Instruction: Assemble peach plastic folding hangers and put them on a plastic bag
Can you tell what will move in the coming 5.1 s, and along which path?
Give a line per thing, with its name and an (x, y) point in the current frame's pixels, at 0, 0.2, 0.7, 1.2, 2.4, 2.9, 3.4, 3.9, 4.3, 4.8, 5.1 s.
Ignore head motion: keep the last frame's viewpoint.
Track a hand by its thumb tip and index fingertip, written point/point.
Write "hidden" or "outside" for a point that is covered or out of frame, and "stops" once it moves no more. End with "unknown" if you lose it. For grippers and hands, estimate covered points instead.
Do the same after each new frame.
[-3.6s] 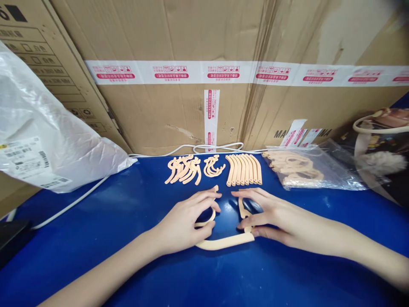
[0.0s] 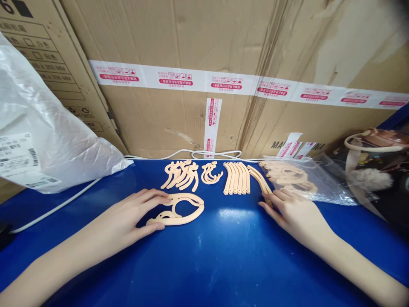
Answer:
peach hanger arm: (259, 181) (262, 185) (265, 192) (266, 205) (226, 239) (233, 241) (225, 233) (236, 240) (202, 254) (201, 212) (205, 218)
peach hanger arm: (264, 180) (266, 183) (269, 194) (271, 205) (234, 233) stops
peach hanger hook: hidden hidden hidden hidden hidden (209, 175) (224, 201) (242, 180) (223, 197) (223, 188) (223, 188)
left hand: (165, 222)/(173, 203) (165, 222)/(173, 203) (165, 225)/(174, 203) (163, 225)/(172, 203) (175, 222)/(181, 207) (201, 232)/(200, 235) (213, 252)/(204, 236) (218, 249)/(211, 250) (214, 218)/(213, 216) (211, 208)/(206, 225) (210, 222)/(213, 223)
right hand: (263, 202)/(265, 201) (268, 199)/(267, 192) (255, 178)/(257, 174) (258, 184)/(269, 190) (225, 191)/(222, 188) (205, 171)/(206, 169) (227, 202)/(231, 205) (239, 202)/(241, 205) (225, 222)/(228, 222) (223, 203)/(222, 199) (223, 201)/(219, 192)

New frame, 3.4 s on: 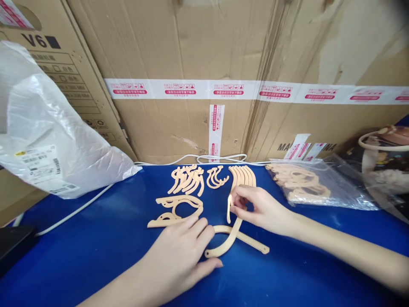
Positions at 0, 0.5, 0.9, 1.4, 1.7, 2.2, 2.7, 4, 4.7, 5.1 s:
peach hanger arm: (231, 239) (243, 246) (208, 259) (207, 216) (211, 223) (219, 228) (193, 231) (187, 268) (188, 276) (191, 270)
peach hanger arm: (243, 238) (243, 238) (243, 238) (243, 238) (243, 238) (243, 238) (243, 238) (235, 230) (233, 243) (232, 245)
peach hanger hook: (229, 206) (247, 184) (228, 201) (228, 193) (228, 193) (229, 200) (234, 197) (210, 201) (215, 204) (215, 204)
left hand: (220, 258)/(211, 241) (224, 254)/(218, 256) (219, 222)/(219, 221) (217, 213)/(213, 229) (216, 227)/(219, 228) (224, 234)/(225, 227) (223, 236)/(225, 226) (218, 216)/(222, 214) (222, 227)/(228, 234) (224, 228)/(228, 225)
right hand: (233, 206)/(237, 209) (245, 206)/(247, 209) (231, 227)/(234, 227) (228, 207)/(228, 203) (228, 206)/(225, 196) (228, 213)/(226, 200) (230, 215)/(229, 188) (235, 237)/(230, 236) (238, 249)/(225, 244) (238, 253)/(225, 252)

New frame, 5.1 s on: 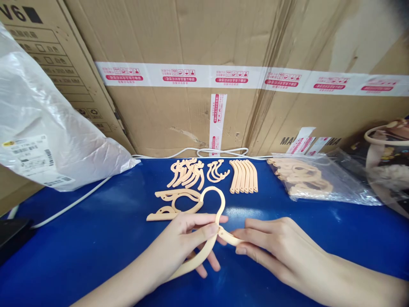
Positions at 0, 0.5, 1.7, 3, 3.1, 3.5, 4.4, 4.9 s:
peach hanger arm: (190, 264) (182, 252) (214, 267) (236, 245) (234, 246) (233, 247) (234, 237) (233, 239)
peach hanger arm: (234, 240) (237, 243) (242, 220) (244, 207) (245, 208) (245, 201) (253, 199) (253, 203)
peach hanger hook: (215, 198) (227, 215) (232, 225) (241, 216) (241, 216) (240, 212) (248, 212) (246, 214)
left hand: (225, 223)/(229, 220) (221, 240)/(223, 245) (236, 269)/(242, 263) (220, 225)/(229, 216) (213, 200)/(217, 195) (213, 168)/(209, 161) (193, 164)/(187, 167) (200, 164)/(192, 165)
right hand: (240, 248)/(226, 246) (243, 244)/(241, 248) (250, 231)/(242, 235) (243, 243)/(234, 224) (237, 255)/(228, 230) (241, 249)/(234, 245) (241, 242)/(227, 230) (240, 245)/(228, 233)

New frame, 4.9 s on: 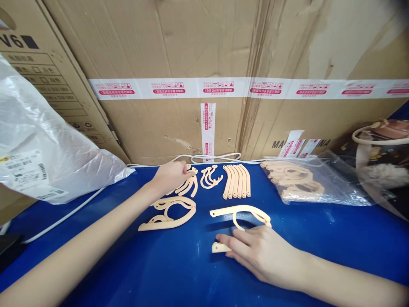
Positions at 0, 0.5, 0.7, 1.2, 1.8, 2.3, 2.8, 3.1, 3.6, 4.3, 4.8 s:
peach hanger arm: (223, 247) (223, 247) (223, 247) (223, 239) (225, 245) (225, 252) (225, 252) (225, 253) (227, 246) (234, 252) (235, 256)
peach hanger arm: (241, 209) (241, 209) (240, 209) (240, 204) (239, 206) (240, 213) (237, 215) (236, 215) (228, 206) (230, 201) (231, 196)
peach hanger hook: (236, 221) (236, 221) (236, 221) (236, 215) (235, 218) (235, 224) (233, 225) (232, 225) (228, 217) (229, 211) (226, 205)
peach hanger end clip: hidden (191, 171) (193, 158) (205, 221) (210, 244) (213, 253) (213, 255) (212, 257) (202, 248) (201, 231) (201, 220)
left hand: (192, 171)/(185, 172) (194, 173)/(190, 168) (195, 161)/(191, 167) (203, 224)/(203, 236) (210, 249)/(209, 259) (215, 256)/(206, 257) (216, 258)/(204, 258) (216, 259)/(204, 262) (208, 253)/(202, 250) (211, 265)/(207, 254) (202, 270)/(209, 265)
right hand: (229, 253)/(218, 241) (230, 254)/(218, 241) (230, 254)/(218, 242) (229, 243)/(216, 234) (230, 252)/(217, 240) (230, 260)/(219, 243) (232, 261)/(218, 246) (232, 260)/(217, 247) (243, 233)/(235, 232) (241, 211)/(230, 210) (241, 206)/(231, 206)

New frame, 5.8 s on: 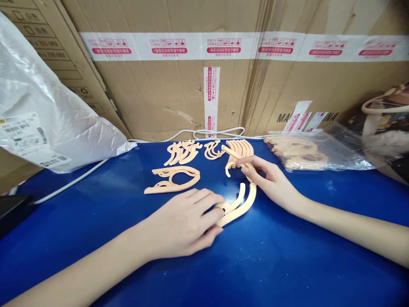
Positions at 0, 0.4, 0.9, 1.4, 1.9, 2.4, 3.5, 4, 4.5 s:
peach hanger arm: (239, 211) (238, 212) (237, 215) (219, 234) (211, 219) (221, 184) (207, 189) (213, 188) (210, 184)
peach hanger arm: (237, 157) (237, 160) (227, 181) (243, 222) (238, 228) (221, 256) (234, 244) (244, 225) (239, 213)
peach hanger hook: (228, 168) (228, 168) (226, 189) (231, 210) (229, 215) (222, 206) hidden hidden hidden
peach hanger end clip: (233, 202) (234, 205) (228, 204) (221, 203) (223, 197) (225, 187) (222, 187) hidden hidden
peach hanger end clip: hidden hidden hidden hidden hidden hidden (204, 137) (252, 178) (273, 178)
left hand: (219, 224)/(221, 220) (221, 227)/(221, 221) (215, 218)/(232, 206) (209, 206)/(225, 210) (215, 208)/(219, 203) (216, 191)/(215, 195) (245, 255)/(254, 219) (246, 232)/(249, 224) (242, 219)/(231, 220)
right hand: (243, 168)/(236, 165) (242, 169)/(238, 163) (238, 185)/(228, 168) (245, 195)/(227, 197) (247, 214)/(247, 215) (202, 150)/(201, 150) (215, 135)/(208, 138) (264, 176)/(252, 175) (267, 184)/(265, 195)

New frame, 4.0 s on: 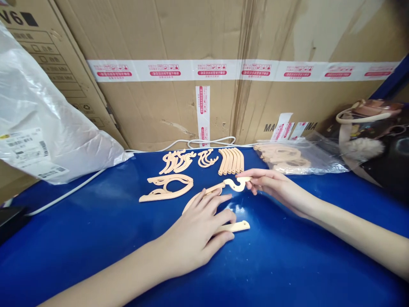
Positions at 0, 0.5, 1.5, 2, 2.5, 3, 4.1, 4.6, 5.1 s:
peach hanger arm: (231, 228) (227, 216) (226, 212) (228, 209) (231, 210) (230, 212) (227, 230) (231, 234) (225, 234)
peach hanger end clip: (238, 183) (256, 183) (244, 202) (245, 200) (247, 205) (248, 209) (257, 223) (233, 211) (236, 208)
left hand: (232, 233)/(236, 227) (228, 221)/(220, 223) (224, 217)/(223, 216) (223, 218)/(225, 220) (223, 220)/(224, 223) (222, 222)/(224, 224) (220, 216)/(220, 222) (211, 210)/(221, 206) (212, 208)/(223, 200)
right hand: (247, 181)/(239, 180) (250, 188)/(251, 198) (238, 212)/(235, 211) (239, 206)/(235, 207) (244, 210)/(235, 199) (244, 212)/(238, 203) (253, 233)/(247, 228) (252, 224)/(238, 230) (251, 230)/(232, 232)

